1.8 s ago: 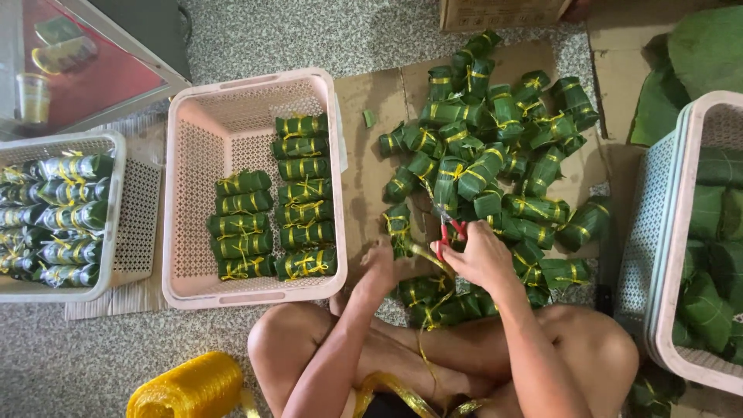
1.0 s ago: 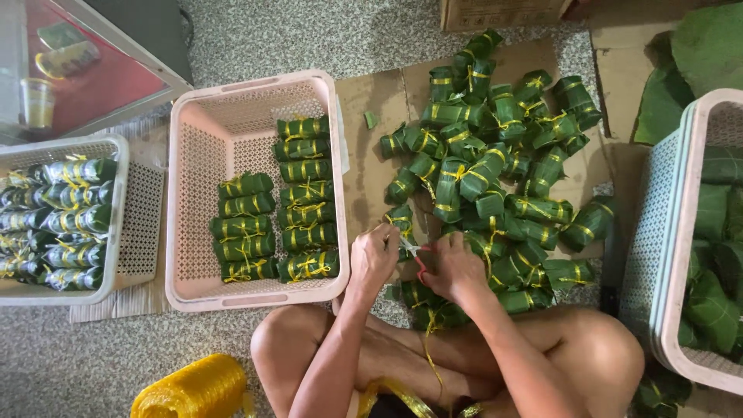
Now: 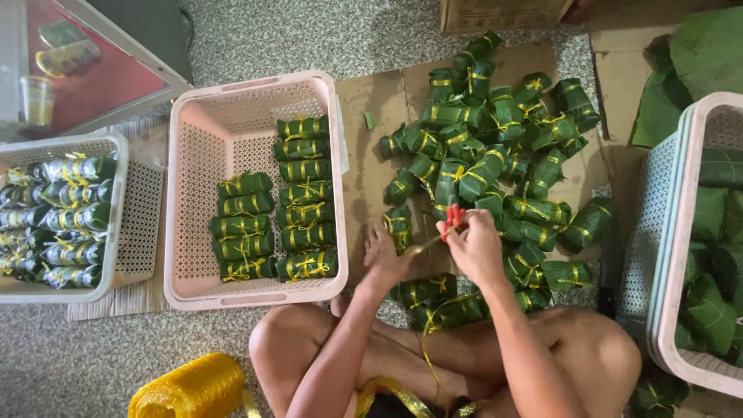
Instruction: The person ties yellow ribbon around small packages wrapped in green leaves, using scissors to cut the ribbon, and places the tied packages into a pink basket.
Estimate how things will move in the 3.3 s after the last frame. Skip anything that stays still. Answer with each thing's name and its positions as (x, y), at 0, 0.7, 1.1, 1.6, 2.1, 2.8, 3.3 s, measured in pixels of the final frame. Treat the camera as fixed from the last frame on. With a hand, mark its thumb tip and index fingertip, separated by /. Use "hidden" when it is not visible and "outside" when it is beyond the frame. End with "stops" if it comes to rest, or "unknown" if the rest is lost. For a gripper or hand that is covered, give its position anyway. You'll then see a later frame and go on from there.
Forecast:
red-handled scissors: (453, 214) (399, 259) (398, 260) (398, 250) stops
leaf-wrapped package with yellow ties: (399, 230) (264, 192) (239, 164) stops
length of yellow ribbon: (392, 388) (392, 388) (392, 388) (392, 388) (392, 388) (448, 242) (401, 254)
left hand: (423, 251)/(377, 224) (262, 192)/(267, 189) (247, 187)/(236, 185) (274, 231)/(235, 222) (376, 246)/(374, 232) (443, 283)/(445, 288) (359, 210)/(362, 204)
right hand: (438, 226)/(452, 230) (408, 279)/(416, 267) (407, 276)/(421, 265) (410, 268)/(411, 256) (412, 255)/(421, 252) (495, 209)/(477, 213) (422, 266)/(399, 271)

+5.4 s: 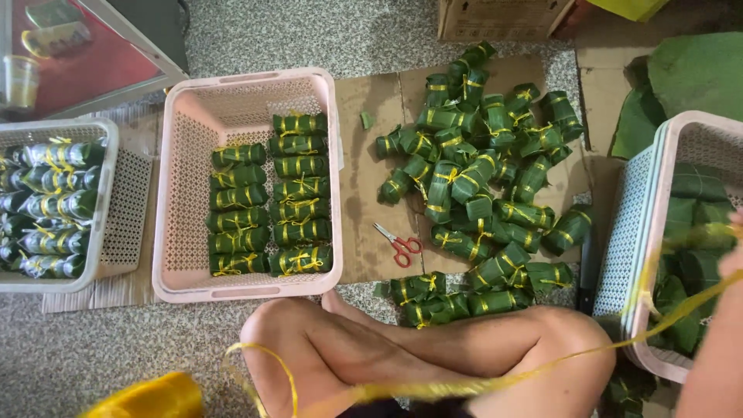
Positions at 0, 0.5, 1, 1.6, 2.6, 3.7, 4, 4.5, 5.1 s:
leaf-wrapped package with yellow ties: (417, 288) (417, 288) (417, 288) (417, 288) (417, 288) (425, 267) (436, 270) (418, 259) (422, 256)
length of yellow ribbon: (522, 376) (484, 308) (497, 306) (411, 300) (396, 262) (451, 310) (448, 296) (452, 288) (415, 320)
right hand: (742, 198)/(729, 192) (683, 192)/(607, 168) (658, 190)/(584, 174) (416, 316)/(413, 296) (542, 331)/(531, 302) (537, 227)/(519, 231) (455, 270)/(439, 236) (519, 227)/(495, 230) (431, 267)/(437, 266)

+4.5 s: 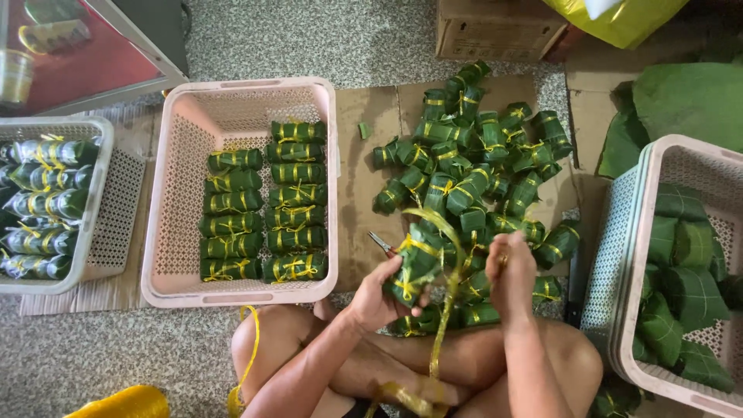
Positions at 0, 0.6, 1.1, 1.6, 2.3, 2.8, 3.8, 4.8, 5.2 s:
leaf-wrapped package with yellow ties: (416, 266) (419, 264) (419, 262) (429, 284) (401, 253) (435, 307) (429, 261) (410, 266) (408, 266)
length of yellow ribbon: (448, 296) (411, 327) (447, 253) (403, 355) (426, 290) (417, 345) (417, 315) (396, 322) (388, 326)
left hand: (400, 254)/(428, 273) (411, 263)/(410, 249) (416, 270)/(414, 252) (423, 306)/(428, 266) (401, 272)/(387, 250) (427, 330)/(418, 290) (406, 246)/(409, 246) (396, 251)/(403, 258) (409, 264)/(406, 259)
right hand: (513, 238)/(490, 240) (427, 275)/(434, 274) (455, 263)/(439, 278) (433, 273)/(423, 280) (437, 315)/(445, 320) (420, 286)/(427, 286) (414, 275)/(421, 283) (405, 275)/(412, 286) (410, 273)/(414, 284)

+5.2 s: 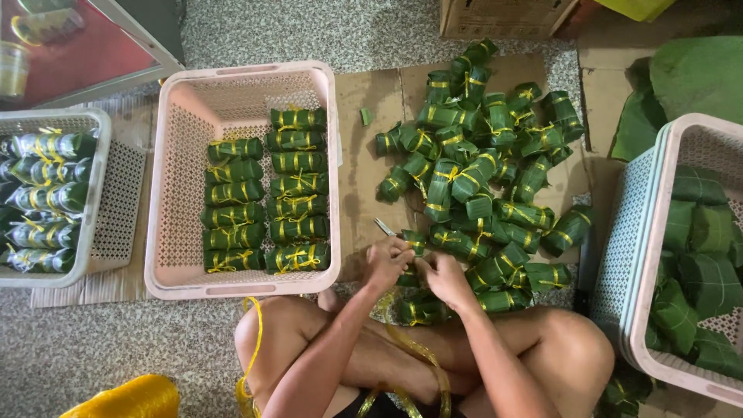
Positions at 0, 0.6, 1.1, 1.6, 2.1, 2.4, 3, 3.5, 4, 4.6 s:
length of yellow ribbon: (392, 316) (401, 304) (401, 306) (400, 303) (398, 303) (387, 304) (391, 306) (392, 300) (389, 305) (386, 307)
left hand: (413, 253)/(409, 248) (415, 259)/(417, 264) (410, 259)/(408, 254) (415, 257)/(414, 263) (412, 248)/(408, 255) (411, 258)/(410, 257) (417, 264)/(415, 261) (418, 261)/(413, 252) (420, 263)/(421, 261) (414, 261)/(413, 259)
right hand: (414, 262)/(418, 273) (417, 256)/(415, 259) (419, 267)/(420, 283) (417, 252)/(408, 245) (415, 250)/(414, 254) (418, 263)/(426, 271) (420, 267)/(424, 271) (417, 262)/(426, 272) (416, 256)/(424, 269) (435, 242)/(424, 240)

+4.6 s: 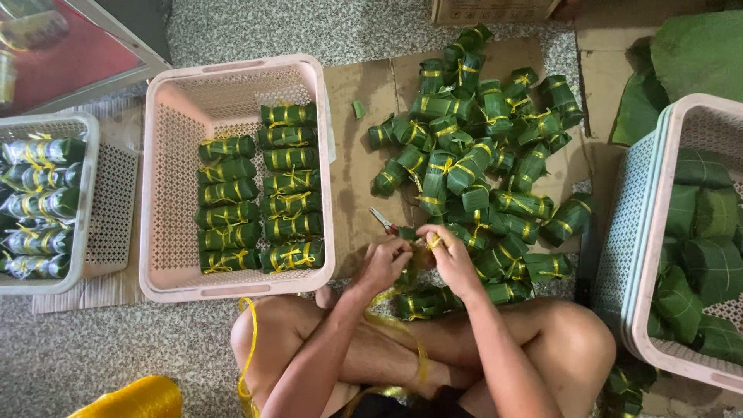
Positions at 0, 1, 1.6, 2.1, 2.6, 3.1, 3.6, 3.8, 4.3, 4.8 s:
red-handled scissors: (387, 224) (387, 224) (387, 224) (387, 224) (387, 224) (387, 224) (387, 221) (378, 215) (406, 242) (452, 271)
length of yellow ribbon: (383, 304) (399, 302) (411, 310) stops
left hand: (411, 256)/(409, 254) (405, 241)/(405, 241) (402, 249)/(405, 244) (403, 249)/(402, 250) (405, 254)/(406, 252) (395, 254)/(397, 257) (403, 227)/(383, 233) (387, 220)/(378, 228) (405, 233)/(397, 239) (415, 263)/(413, 251)
right hand: (430, 237)/(419, 235) (403, 250)/(406, 246) (407, 253)/(408, 255) (405, 251)/(406, 252) (409, 252)/(403, 253) (419, 249)/(419, 250) (416, 279)/(415, 279) (423, 260)/(423, 257) (407, 259)/(418, 243) (446, 280)/(447, 252)

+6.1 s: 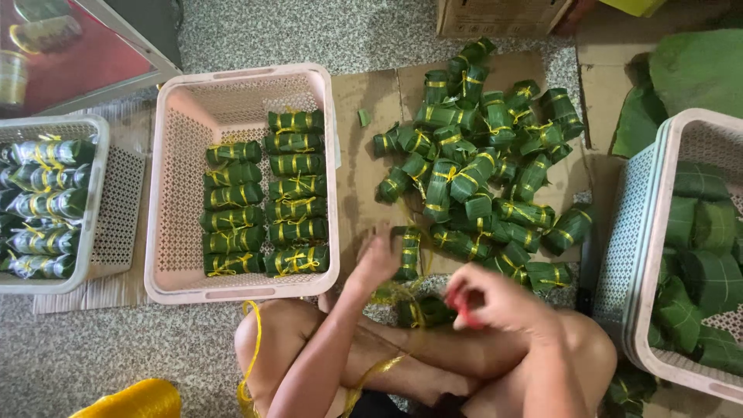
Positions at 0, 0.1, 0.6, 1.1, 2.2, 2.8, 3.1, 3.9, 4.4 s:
red-handled scissors: (462, 302) (486, 254) (502, 223) stops
leaf-wrapped package with yellow ties: (406, 253) (407, 248) (403, 245) (366, 245) (401, 275) (229, 172) (234, 130) stops
length of yellow ribbon: (413, 313) (413, 313) (413, 313) (413, 313) (413, 313) (413, 313) (413, 313) (413, 290) (395, 235)
left hand: (414, 245)/(390, 224) (420, 255)/(387, 232) (416, 265)/(395, 241) (373, 276)/(366, 231) (404, 263)/(402, 259) (245, 164)/(230, 157) (236, 137)/(236, 146) (425, 276)/(414, 265) (399, 216)/(394, 215)
right hand: (452, 322)/(450, 295) (476, 274)/(486, 256) (492, 238)/(513, 226) (493, 237)/(500, 239) (408, 273)/(409, 241) (444, 250)/(449, 225) (437, 253)/(441, 233) (450, 260)/(447, 256) (402, 280)/(390, 268)

